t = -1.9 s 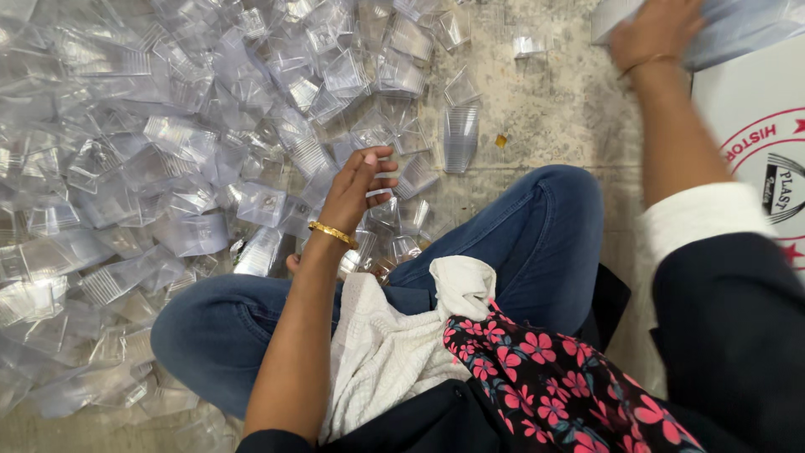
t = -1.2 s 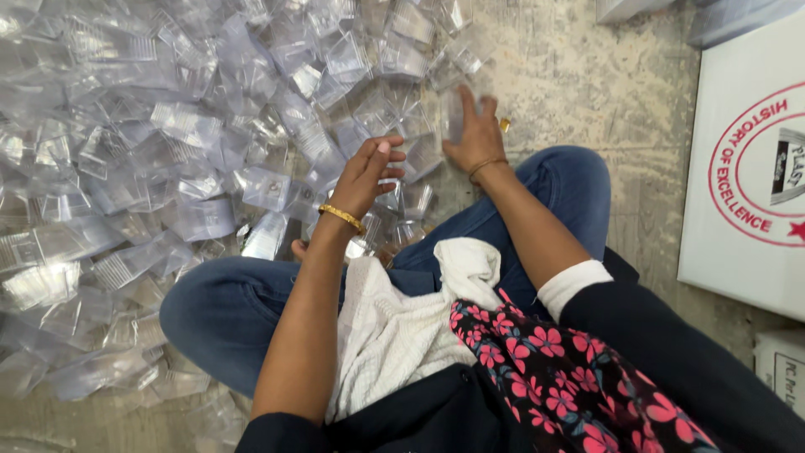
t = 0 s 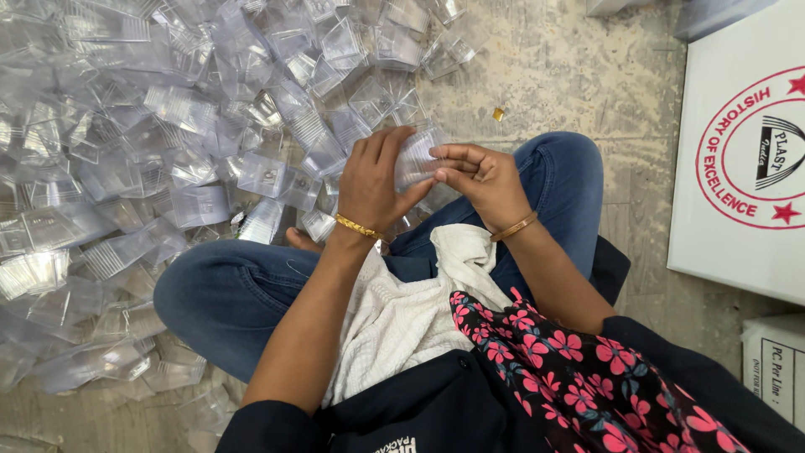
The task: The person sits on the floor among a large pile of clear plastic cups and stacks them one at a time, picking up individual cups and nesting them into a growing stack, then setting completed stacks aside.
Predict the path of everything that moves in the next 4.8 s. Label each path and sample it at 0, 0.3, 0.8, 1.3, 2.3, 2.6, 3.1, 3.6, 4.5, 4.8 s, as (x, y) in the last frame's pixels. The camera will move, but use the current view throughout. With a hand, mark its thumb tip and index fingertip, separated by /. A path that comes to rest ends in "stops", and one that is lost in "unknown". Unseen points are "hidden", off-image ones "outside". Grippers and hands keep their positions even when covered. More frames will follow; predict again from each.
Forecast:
stack of nested clear cups: (416, 155) (398, 153) (405, 146) (409, 149) (385, 166) (413, 178) (401, 189) (387, 190) (394, 182) (394, 184)
clear plastic cup: hidden (434, 134) (480, 106) (480, 106) (473, 95) (431, 141) hidden hidden hidden hidden
clear plastic cup: hidden hidden hidden hidden hidden hidden (439, 140) (475, 118) (469, 47) hidden
left hand: (431, 180)/(409, 127) (419, 166)/(386, 121) (415, 170)/(388, 117) (426, 170)/(402, 117) (398, 144)/(372, 129) (414, 161)/(401, 133) (400, 153)/(405, 154) (392, 150)/(396, 142) (378, 145)/(396, 149) (382, 151)/(398, 153)
right hand: (440, 173)/(436, 151) (459, 152)/(458, 132) (451, 149)/(442, 122) (428, 167)/(428, 133) (483, 100)/(479, 70) (446, 151)/(444, 123) (449, 142)/(448, 133) (487, 123)/(483, 112) (477, 66)/(475, 43) (464, 76)/(465, 54)

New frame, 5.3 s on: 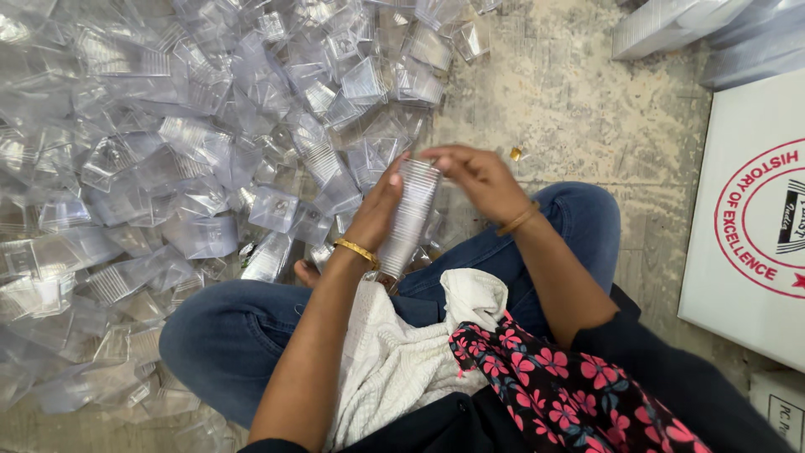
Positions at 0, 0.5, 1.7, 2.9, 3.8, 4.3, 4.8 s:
stack of nested clear cups: (409, 216) (404, 211) (666, 45) stops
long stack of nested clear cups: hidden hidden (345, 173) (365, 161) (369, 188) (371, 191) (379, 196)
clear plastic cup: hidden hidden (369, 161) (431, 151) stops
left hand: (394, 172)/(405, 155) (371, 163)/(404, 160) (357, 197)/(329, 151) (353, 147)/(363, 153) (347, 140)/(383, 154) (354, 143)/(389, 156) (380, 160)/(393, 172)
right hand: (447, 158)/(432, 147) (422, 234)/(399, 187) (391, 221)/(383, 187) (463, 152)/(453, 146) (462, 182)/(453, 173) (483, 168)/(480, 148) (443, 142)/(450, 127)

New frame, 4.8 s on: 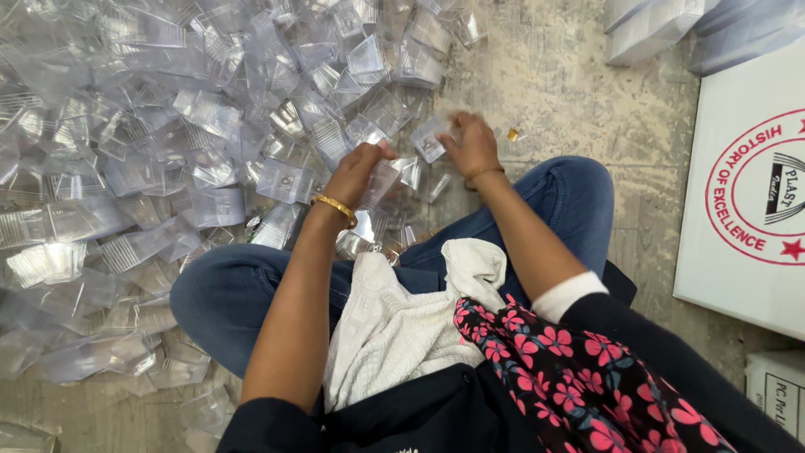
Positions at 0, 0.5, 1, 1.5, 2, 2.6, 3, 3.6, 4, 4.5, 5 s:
long stack of nested clear cups: (381, 181) (386, 188) (398, 188) (393, 177) (376, 166) (404, 184) (381, 172) (392, 193) (396, 195) (404, 197) (404, 204)
clear plastic cup: (431, 141) (452, 141) (441, 153) (407, 159) hidden hidden hidden hidden hidden hidden hidden
clear plastic cup: (434, 186) (434, 186) (434, 186) (431, 185) (429, 184) (421, 151) hidden hidden hidden hidden hidden
short stack of clear cups: (420, 67) (420, 67) (420, 67) (420, 67) (420, 67) (420, 67) (426, 68) (447, 135) (459, 138) (458, 156) (464, 162)
clear plastic cup: hidden hidden hidden hidden hidden hidden hidden (485, 78) (504, 74) stops
left hand: (383, 145)/(395, 159) (394, 154)/(395, 166) (408, 165)/(403, 147) (397, 147)/(402, 136) (371, 127)/(373, 127) (404, 157)/(396, 134) (370, 131)/(373, 132) (394, 139)/(392, 149) (406, 152)/(404, 144) (429, 182)/(421, 157) (429, 190)/(432, 159)
right hand: (443, 133)/(450, 118) (468, 142)/(465, 142) (457, 156)/(449, 154) (429, 150)/(428, 156) (441, 180)/(438, 173) (433, 148)/(425, 148) (452, 80)/(437, 56) (475, 140)/(470, 102) (472, 155)/(487, 148) (466, 182)/(471, 127) (474, 194)/(476, 139)

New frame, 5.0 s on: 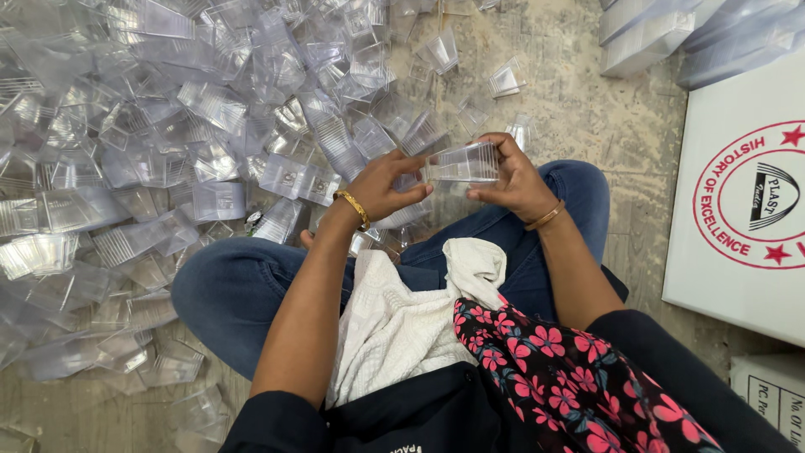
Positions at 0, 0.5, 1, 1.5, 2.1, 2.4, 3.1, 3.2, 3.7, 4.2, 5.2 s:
long stack of nested clear cups: (402, 205) (398, 194) (403, 198) (409, 200) (409, 203) (406, 200) (404, 200) (405, 200) (405, 197) (406, 195) (421, 219)
short stack of clear cups: (463, 165) (569, 116) (527, 128) (457, 164) (471, 164) (479, 164) (519, 158) (525, 158) (591, 130) (561, 130) hidden
left hand: (429, 191)/(432, 161) (416, 173)/(418, 156) (424, 177)/(425, 163) (437, 190)/(434, 150) (436, 194)/(434, 151) (434, 192)/(432, 150) (430, 190)/(428, 149) (431, 191)/(429, 151) (426, 186)/(424, 146) (426, 187)/(423, 148) (434, 185)/(434, 144)
right hand: (472, 197)/(475, 143) (562, 138)/(594, 98) (520, 159)/(537, 111) (473, 200)/(472, 143) (486, 193)/(488, 137) (491, 193)/(497, 142) (510, 191)/(524, 138) (513, 192)/(527, 138) (578, 149)/(608, 111) (542, 150)/(558, 107) (458, 217)/(441, 155)

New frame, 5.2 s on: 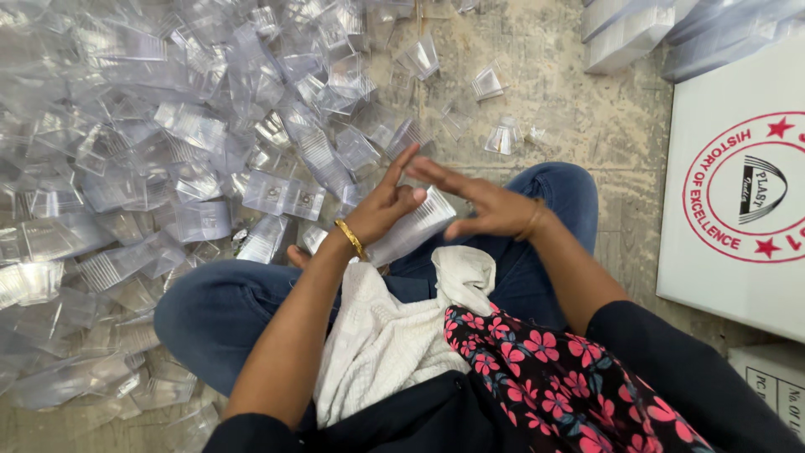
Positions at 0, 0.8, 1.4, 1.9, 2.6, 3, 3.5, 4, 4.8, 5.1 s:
long stack of nested clear cups: (410, 226) (375, 189) (407, 207) (395, 201) (390, 191) (394, 193) (387, 164) (381, 164) (407, 185) (406, 176)
clear plastic cup: (487, 84) (486, 90) (430, 171) hidden hidden hidden hidden hidden hidden hidden
clear plastic cup: (502, 137) (502, 137) (502, 137) (432, 149) hidden hidden hidden hidden hidden hidden
left hand: (421, 192)/(420, 150) (355, 146)/(370, 140) (405, 171)/(408, 150) (397, 165)/(398, 148) (364, 139)/(396, 138) (373, 143)/(403, 136) (385, 163)/(356, 102) (380, 165)/(350, 103) (414, 205)/(393, 118) (416, 208)/(381, 109)
right hand: (447, 223)/(426, 162) (507, 71)/(505, 66) (437, 159)/(429, 154) (449, 139)/(443, 131) (439, 170)/(435, 172) (451, 143)/(438, 144) (391, 212)/(423, 163) (389, 216)/(417, 159) (470, 133)/(511, 91) (451, 134)/(446, 110)

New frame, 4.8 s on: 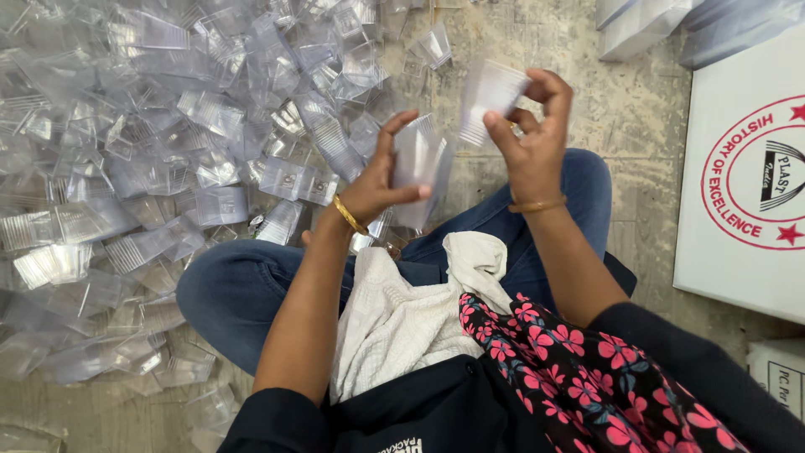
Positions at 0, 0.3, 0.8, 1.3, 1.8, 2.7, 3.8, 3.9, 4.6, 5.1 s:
long stack of nested clear cups: (419, 174) (419, 165) (393, 142) (388, 142) (340, 131) (372, 165) (411, 199) (423, 194) (657, 13) outside
left hand: (426, 194)/(405, 108) (428, 196)/(394, 99) (402, 171)/(352, 91) (399, 166)/(346, 91) (293, 124)/(328, 95) (321, 126)/(365, 111) (386, 151)/(415, 151) (384, 151)/(409, 145) (374, 175)/(390, 177) (406, 196)/(419, 196)
right hand: (482, 122)/(523, 79) (463, 122)/(458, 100) (441, 173)/(423, 152) (440, 175)/(414, 160) (477, 175)/(464, 148) (545, 129)/(545, 114) (426, 227)/(424, 173) (439, 216)/(451, 157) (608, 11)/(688, 39) outside

